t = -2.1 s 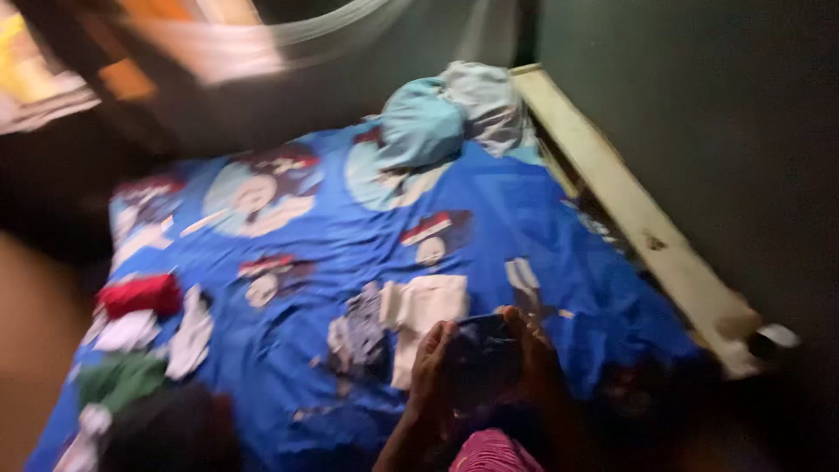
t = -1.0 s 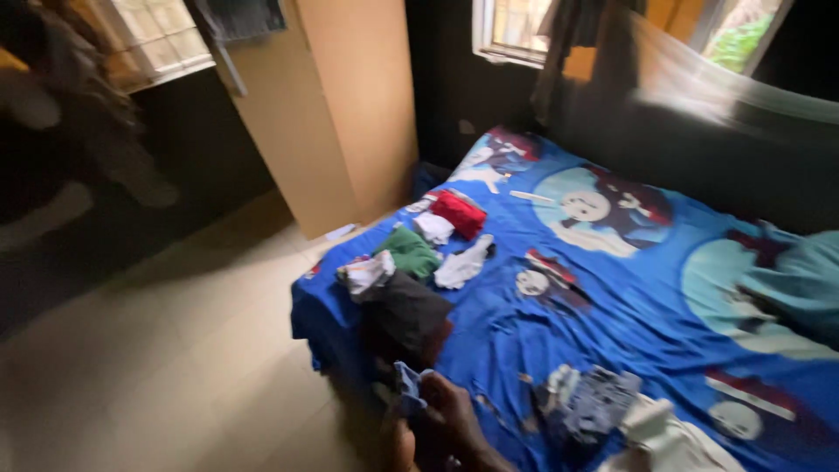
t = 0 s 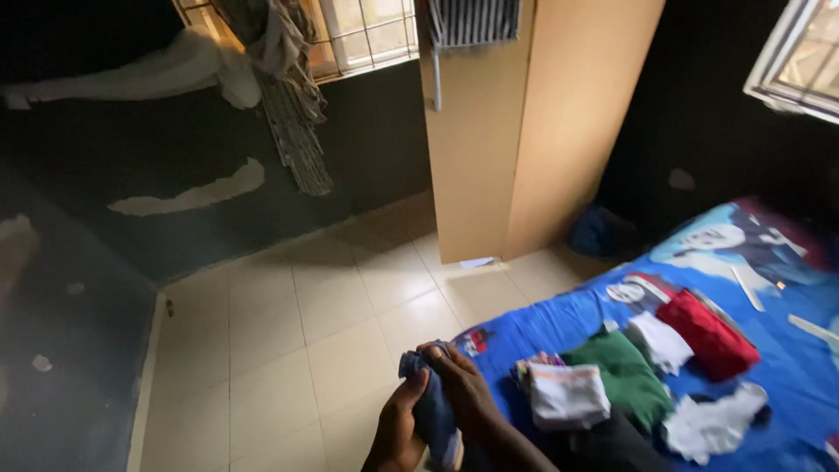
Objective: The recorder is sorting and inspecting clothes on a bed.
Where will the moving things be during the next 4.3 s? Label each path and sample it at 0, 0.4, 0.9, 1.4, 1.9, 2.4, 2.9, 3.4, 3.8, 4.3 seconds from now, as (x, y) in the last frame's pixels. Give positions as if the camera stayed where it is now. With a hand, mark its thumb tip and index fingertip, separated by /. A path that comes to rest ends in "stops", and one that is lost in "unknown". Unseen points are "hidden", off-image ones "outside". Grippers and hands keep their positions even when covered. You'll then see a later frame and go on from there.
small blue cloth: (431, 404) (417, 267) (404, 186) (439, 154) (512, 129) (560, 128) (662, 113) (761, 138) (785, 179) (742, 265)
left hand: (419, 372)/(438, 369) (407, 243)/(418, 241) (405, 169)/(419, 177) (445, 140)/(454, 149) (521, 121)/(533, 124) (573, 119)/(581, 125) (674, 99)/(679, 106) (777, 134)/(783, 143) (791, 197)/(784, 202) (753, 297)/(758, 302)
right hand: (435, 351)/(421, 353) (410, 225)/(400, 229) (411, 155)/(404, 157) (457, 131)/(454, 133) (527, 110)/(529, 110) (567, 118)/(584, 123) (679, 107)/(681, 115) (771, 127)/(785, 139) (791, 174)/(795, 191) (750, 265)/(748, 281)

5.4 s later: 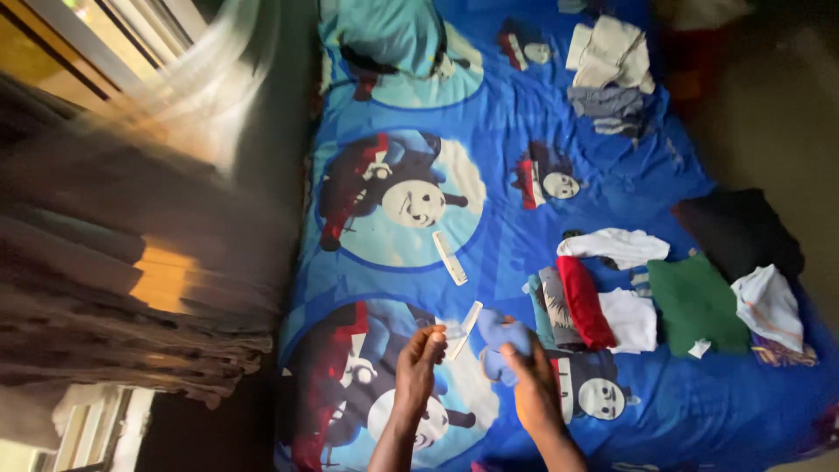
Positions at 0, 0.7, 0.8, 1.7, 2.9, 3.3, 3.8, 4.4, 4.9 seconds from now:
small blue cloth: (503, 346) (514, 402) (526, 396) (518, 403) (484, 421) (473, 406) (478, 402) outside (475, 467)
small clear bottle with gold cap: (443, 333) (454, 360) (455, 361) (438, 340) (455, 363) (465, 357) (449, 351) (441, 330) (450, 336)
left hand: (439, 335)/(445, 330) (433, 370)/(443, 361) (434, 369)/(444, 367) (440, 373)/(448, 336) (455, 392)/(437, 350) (459, 394)/(448, 357) (455, 378)/(452, 348) (440, 369)/(444, 335) (452, 386)/(461, 349)
right hand: (509, 347)/(508, 323) (542, 345)/(520, 332) (570, 370)/(530, 345) (570, 366)/(531, 344) (480, 400)/(473, 375) (473, 352)/(464, 334) (472, 395)/(472, 377) (501, 417)/(506, 401) (471, 407)/(478, 395)

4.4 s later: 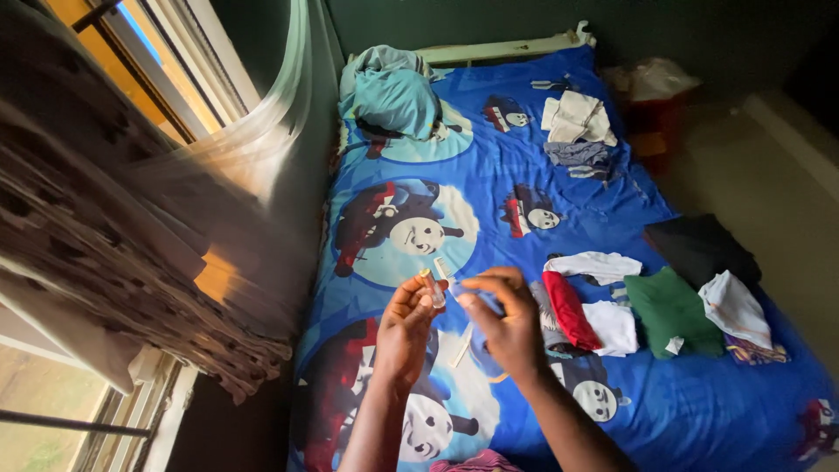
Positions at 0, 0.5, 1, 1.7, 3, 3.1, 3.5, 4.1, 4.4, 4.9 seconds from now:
small blue cloth: (482, 344) (450, 343) (458, 339) (455, 332) (446, 350) (443, 342) (444, 324) (453, 330) (454, 326) (457, 340)
small clear bottle with gold cap: (431, 287) (437, 287) (441, 295) (439, 294) (433, 288) (436, 287) (454, 276) (453, 283) (452, 286) (450, 291)
left hand: (428, 295)/(431, 276) (436, 301)/(443, 281) (435, 306)/(440, 278) (437, 303)/(446, 285) (445, 316)/(438, 286) (440, 325)/(440, 286) (434, 303)/(435, 289) (430, 307)/(445, 297) (443, 309)/(439, 289) (447, 308)/(448, 290)
right hand: (464, 300)/(467, 288) (447, 302)/(451, 291) (447, 303)/(450, 295) (466, 283)/(471, 275) (437, 306)/(439, 295) (439, 310)/(437, 297) (456, 298)/(461, 284) (458, 303)/(447, 274) (456, 308)/(449, 279) (458, 314)/(455, 302)

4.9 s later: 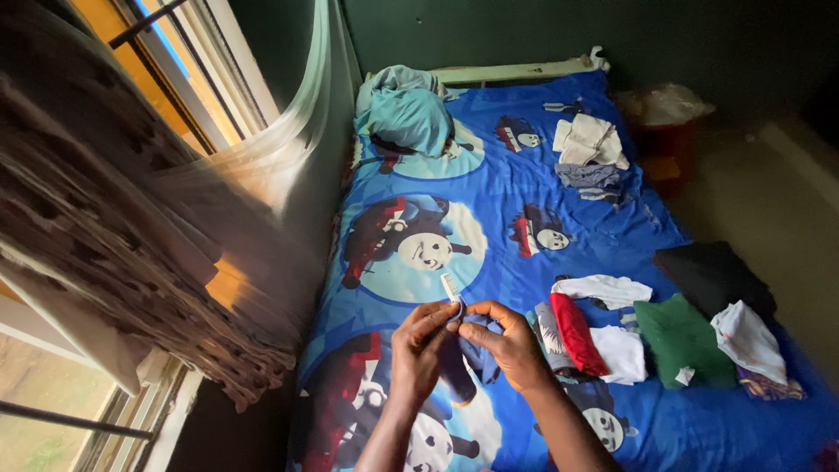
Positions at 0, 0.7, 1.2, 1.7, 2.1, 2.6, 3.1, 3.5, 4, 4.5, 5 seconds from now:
small blue cloth: (463, 357) (461, 365) (471, 349) (459, 335) (459, 335) (449, 354) (483, 345) (445, 338) (474, 367) (460, 360) (466, 387)
small clear bottle with gold cap: (457, 308) (455, 315) (462, 323) (452, 321) (444, 319) (433, 317) (438, 315) stops
left hand: (453, 324)/(455, 306) (436, 313)/(447, 320) (448, 320)/(448, 309) (439, 315)/(445, 312) (436, 311)/(445, 307) (420, 306)/(429, 303) (426, 311)/(424, 305) (436, 315)/(443, 313) (445, 320)/(444, 307) (437, 314)/(439, 306) (447, 323)/(450, 307)
right hand: (465, 330)/(462, 318) (473, 323)/(470, 311) (487, 306)/(480, 299) (455, 333)/(451, 304) (455, 335)/(448, 308) (454, 343)/(449, 323) (504, 305)/(485, 292) (447, 335)/(439, 311) (475, 297)/(459, 294) (461, 323)/(457, 309) (463, 328)/(446, 324)

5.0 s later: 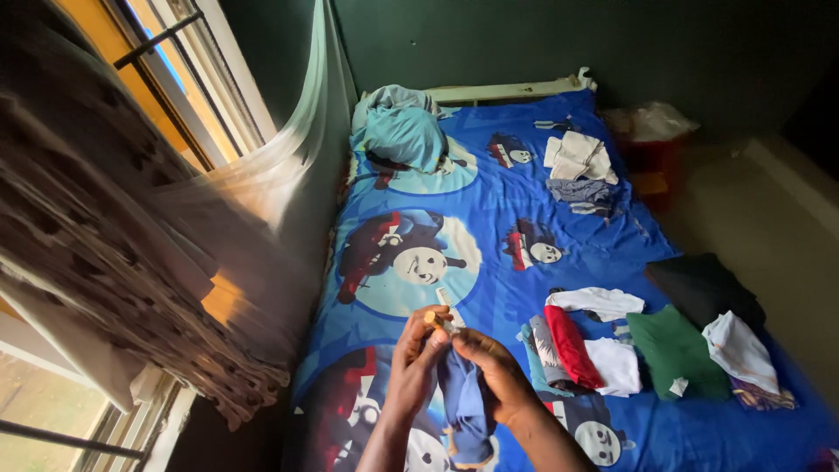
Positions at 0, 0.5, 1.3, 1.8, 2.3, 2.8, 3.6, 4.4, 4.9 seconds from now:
small blue cloth: (464, 397) (457, 345) (459, 351) (484, 358) (451, 337) (461, 363) (477, 366) (457, 368) (457, 363)
small clear bottle with gold cap: (439, 323) hidden hidden (466, 347) (441, 306) (430, 309) (451, 321) stops
left hand: (445, 333)/(448, 317) (454, 341)/(450, 340) (454, 360)/(455, 332) (469, 355)/(466, 349) (443, 331)/(453, 318) (428, 323)/(437, 306) (451, 340)/(458, 321) (436, 328)/(447, 312) (442, 332)/(451, 316)
right hand: (461, 338)/(444, 334) (456, 330)/(444, 303) (455, 325)/(453, 306) (461, 301)/(472, 315) (460, 322)/(456, 304) (452, 328)/(447, 305) (466, 317)/(468, 301) (451, 337)/(452, 323) (454, 331)/(458, 320)

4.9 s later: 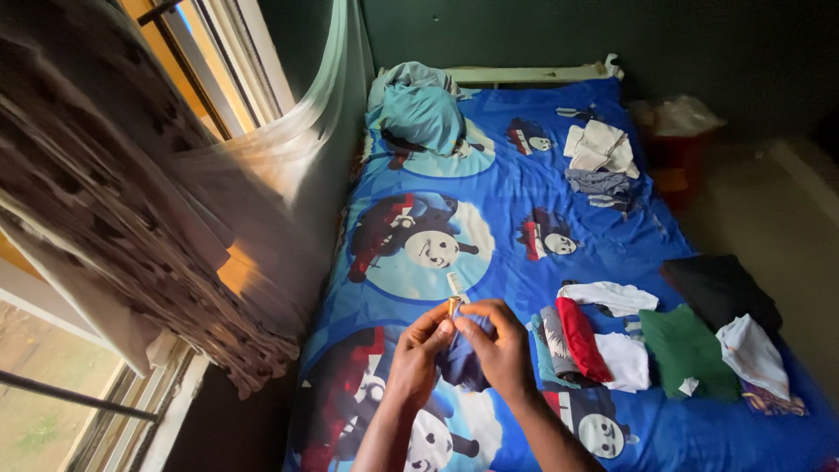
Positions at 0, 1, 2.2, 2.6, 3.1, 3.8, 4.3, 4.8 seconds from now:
small blue cloth: (463, 354) (491, 341) (514, 373) (527, 386) outside outside outside outside
small clear bottle with gold cap: (454, 309) (458, 308) (500, 314) (519, 344) (660, 406) outside outside outside
left hand: (448, 322)/(458, 306) (461, 324)/(464, 303) (508, 328)/(502, 313) (517, 357)/(523, 339) (652, 427)/(660, 400) outside outside outside
right hand: (461, 322)/(465, 311) (484, 294)/(477, 287) (525, 321)/(522, 312) (530, 351)/(536, 338) (661, 425)/(668, 411) outside outside outside

